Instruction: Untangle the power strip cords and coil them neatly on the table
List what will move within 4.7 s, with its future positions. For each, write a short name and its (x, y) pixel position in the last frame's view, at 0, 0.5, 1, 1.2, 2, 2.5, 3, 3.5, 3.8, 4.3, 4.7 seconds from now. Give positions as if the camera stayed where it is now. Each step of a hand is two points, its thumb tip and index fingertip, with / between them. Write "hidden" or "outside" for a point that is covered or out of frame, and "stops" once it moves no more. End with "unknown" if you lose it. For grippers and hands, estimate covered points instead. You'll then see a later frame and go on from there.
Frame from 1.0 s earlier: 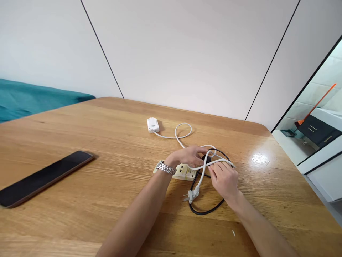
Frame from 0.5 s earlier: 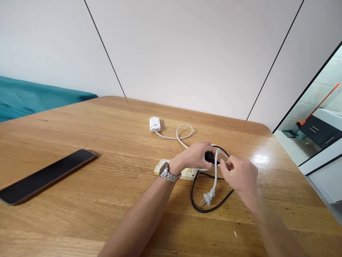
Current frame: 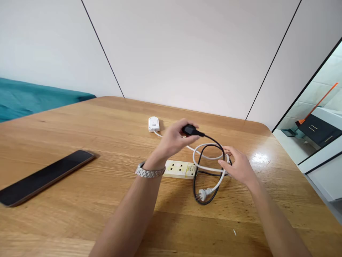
black power cord with plug: (206, 146) (185, 110) (239, 130) (248, 147) (257, 168) (255, 192) (263, 186) stops
white power strip cord with plug: (209, 166) (206, 161) (202, 158) (197, 155) (197, 155) (197, 155) (205, 154) (201, 152) (197, 152) (209, 150) (208, 141)
left hand: (198, 135)/(196, 128) (110, 99)/(99, 109) (157, 116)/(162, 114) (178, 120)/(174, 120) (253, 206)/(246, 192) (247, 217)/(242, 201) (207, 157)/(207, 155) (195, 151)/(200, 150) (204, 143)/(207, 141) (208, 135)/(212, 127) (209, 137)/(209, 132)
right hand: (220, 160)/(220, 150) (221, 178)/(215, 159) (208, 181)/(197, 168) (246, 223)/(221, 226) (268, 150)/(266, 151) (252, 150)/(251, 153) (234, 172)/(235, 172) (232, 160)/(233, 160) (221, 164)/(223, 166) (224, 162)/(225, 151) (224, 158)/(224, 143)

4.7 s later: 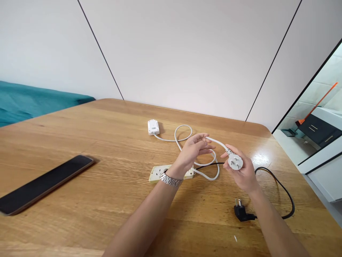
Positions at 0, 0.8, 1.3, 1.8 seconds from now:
white power strip cord with plug: (208, 146) (201, 151) (205, 147) (207, 152)
left hand: (209, 141)/(209, 136) (200, 166)/(201, 161) (209, 158)/(213, 156) (222, 164)/(223, 161)
right hand: (224, 164)/(224, 147) (221, 155)/(222, 160) (216, 159)/(214, 156) (215, 167)/(212, 170)

